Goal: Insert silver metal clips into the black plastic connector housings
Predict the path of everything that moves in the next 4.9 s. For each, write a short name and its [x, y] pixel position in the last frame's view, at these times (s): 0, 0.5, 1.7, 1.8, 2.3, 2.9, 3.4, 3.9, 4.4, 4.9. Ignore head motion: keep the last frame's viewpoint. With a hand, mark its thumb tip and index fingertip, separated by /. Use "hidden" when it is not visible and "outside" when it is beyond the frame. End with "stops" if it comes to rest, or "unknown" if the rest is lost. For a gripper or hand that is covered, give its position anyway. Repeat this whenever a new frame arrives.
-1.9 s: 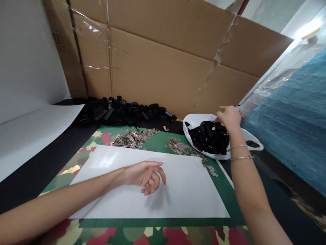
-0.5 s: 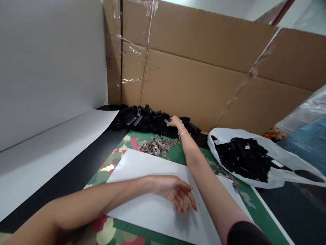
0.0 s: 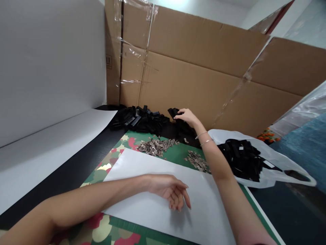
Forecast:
black plastic connector housing: hidden hidden [187, 176] [185, 178] [184, 180] [177, 173] stops
black plastic connector housing: hidden hidden hidden hidden [175, 189] [163, 179] stops
black plastic connector housing: hidden hidden [164, 181] [163, 180] [159, 176] [154, 172] stops
black plastic connector housing: hidden hidden [166, 171] [166, 170] [161, 162] stops
large white label sheet: [171, 199] [171, 199] [171, 199] [171, 199] [171, 199] [171, 199] [166, 188] stops
left hand: [185, 187]/[188, 208] [179, 159]/[189, 182] [168, 174]/[169, 166] [167, 173]/[168, 166] [172, 210]/[186, 201] [195, 237]/[197, 210] [197, 237]/[192, 200] [195, 236]/[195, 198] [180, 215]/[196, 199] [179, 215]/[200, 197]
right hand: [174, 117]/[175, 115] [205, 177]/[193, 169] [184, 181]/[185, 173] [180, 184]/[178, 172] [189, 181]/[189, 175] [209, 192]/[201, 182] [208, 244]/[200, 205] [222, 229]/[203, 197] [217, 233]/[198, 203] [204, 239]/[198, 200]

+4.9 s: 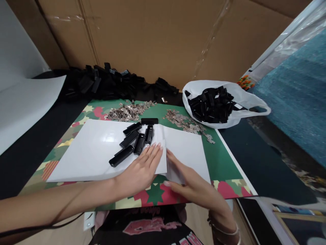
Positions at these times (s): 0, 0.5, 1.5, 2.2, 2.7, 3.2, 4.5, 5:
black plastic connector housing: [150, 121] [150, 121] [150, 121] [150, 121] [150, 121] [147, 115] [163, 132] [164, 132]
strip of white sticker labels: hidden hidden hidden [154, 161] [169, 153] [182, 135] [174, 139] [172, 138]
left hand: [150, 167]/[165, 149] [160, 177]/[162, 151] [162, 174]/[161, 149] [157, 174]/[156, 149] [166, 174]/[160, 146] [145, 116]/[145, 116] [162, 127]/[166, 120] [162, 128]/[167, 120]
right hand: [169, 177]/[164, 152] [170, 159]/[166, 141] [161, 167]/[165, 146] [150, 169]/[152, 145] [175, 148]/[173, 138] [179, 135]/[172, 137] [171, 130]/[170, 128] [172, 130]/[174, 128]

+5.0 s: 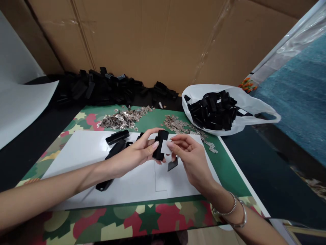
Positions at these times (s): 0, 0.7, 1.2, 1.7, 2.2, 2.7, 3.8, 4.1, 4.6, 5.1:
black plastic connector housing: [160, 145] [160, 145] [160, 145] [160, 146] [160, 146] [160, 150] hidden hidden hidden [198, 143]
black plastic connector housing: [140, 136] [140, 136] [140, 136] [140, 136] [140, 136] [140, 136] [158, 151] [161, 149] [163, 149] [163, 150]
strip of white sticker labels: [170, 154] [171, 155] [172, 156] [171, 156] [173, 158] [181, 161] [179, 162] [183, 160] [180, 162] [178, 162]
left hand: [159, 141]/[165, 132] [159, 142]/[165, 132] [160, 142]/[164, 132] [160, 143]/[164, 132] [164, 147]/[164, 134] [167, 156]/[166, 135] [157, 148]/[166, 149] stops
right hand: [169, 144]/[173, 141] [170, 144]/[174, 140] [172, 145]/[176, 140] [169, 145]/[173, 140] [168, 146]/[172, 141] [170, 146]/[170, 145] [171, 151]/[168, 143] [175, 148]/[176, 147] [174, 149]/[173, 147] [170, 150]/[170, 148]

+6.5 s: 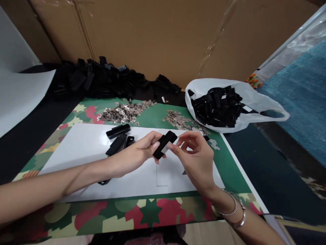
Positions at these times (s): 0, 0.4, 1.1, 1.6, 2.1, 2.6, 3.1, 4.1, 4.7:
black plastic connector housing: [165, 145] [166, 147] [192, 135] stops
black plastic connector housing: [129, 141] [129, 141] [128, 155] [153, 140] [162, 141] [164, 144] [164, 146] [162, 147] [188, 143]
strip of white sticker labels: [178, 157] [184, 167] [186, 151] [187, 141] [177, 147] [174, 152] [173, 153] [183, 160] [204, 148]
left hand: [163, 142]/[167, 144] [164, 143]/[169, 146] [137, 150]/[131, 146] [156, 138]/[155, 138] [160, 138]/[166, 138] [160, 141]/[166, 143] [161, 142]/[166, 145] [165, 154]/[165, 145] [125, 144]/[116, 143]
right hand: [170, 144]/[180, 139] [161, 155]/[166, 134] [188, 137]/[190, 127] [187, 140]/[187, 137] [179, 146]/[179, 144] [173, 149]/[174, 127] [171, 150]/[178, 129] [171, 148]/[172, 141] [195, 144]/[195, 132]

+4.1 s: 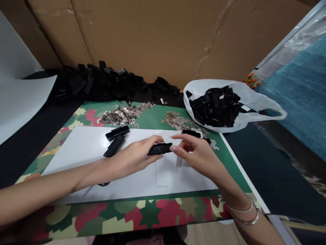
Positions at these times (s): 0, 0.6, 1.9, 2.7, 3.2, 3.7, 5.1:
black plastic connector housing: [160, 148] [187, 144] [204, 141] stops
black plastic connector housing: [114, 146] [118, 141] [160, 152] [160, 152] [163, 152] [188, 164] [188, 164]
black plastic connector housing: [118, 133] [118, 133] [118, 133] [118, 133] [118, 133] [127, 126] [157, 157]
strip of white sticker labels: [181, 161] [203, 148] [180, 158] [180, 159] [187, 162] [208, 134] [165, 159]
left hand: [163, 154]/[163, 146] [124, 146]/[115, 145] [170, 156]/[168, 151] [169, 158]/[166, 153] [164, 161]/[159, 143] [129, 129]/[124, 130] [166, 148]/[164, 157]
right hand: [169, 149]/[170, 142] [193, 145]/[193, 133] [172, 152]/[171, 136] [172, 151]/[174, 129] [170, 149]/[170, 145] [198, 136]/[199, 128] [170, 156]/[170, 160]

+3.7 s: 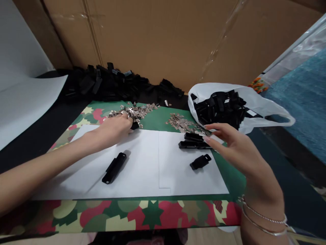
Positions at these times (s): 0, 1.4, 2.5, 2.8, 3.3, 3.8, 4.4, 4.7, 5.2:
black plastic connector housing: [132, 126] [162, 157] [168, 146] [167, 145] [161, 139] [156, 133] [177, 145] [174, 145] [174, 145]
black plastic connector housing: [114, 168] [114, 168] [114, 168] [114, 168] [114, 168] [114, 168] [114, 168] [120, 162] [156, 158]
strip of white sticker labels: [213, 137] [170, 160] [174, 154] [173, 153] [172, 152] [175, 151] [178, 148] [179, 147] [163, 162]
left hand: [134, 128]/[129, 130] [171, 149]/[168, 157] [168, 153]/[172, 141] [168, 150]/[171, 141] [164, 135]/[166, 140] [163, 134]/[158, 138] [147, 147]/[138, 138] [132, 165]/[130, 156] [165, 149]/[168, 156]
right hand: [203, 139]/[204, 130] [174, 157]/[174, 161] [183, 158]/[170, 144] [180, 153]/[179, 136] [176, 152]/[178, 144] [180, 148]/[177, 147] [171, 151]/[177, 150] [177, 149]/[177, 139] [171, 160]/[174, 154]

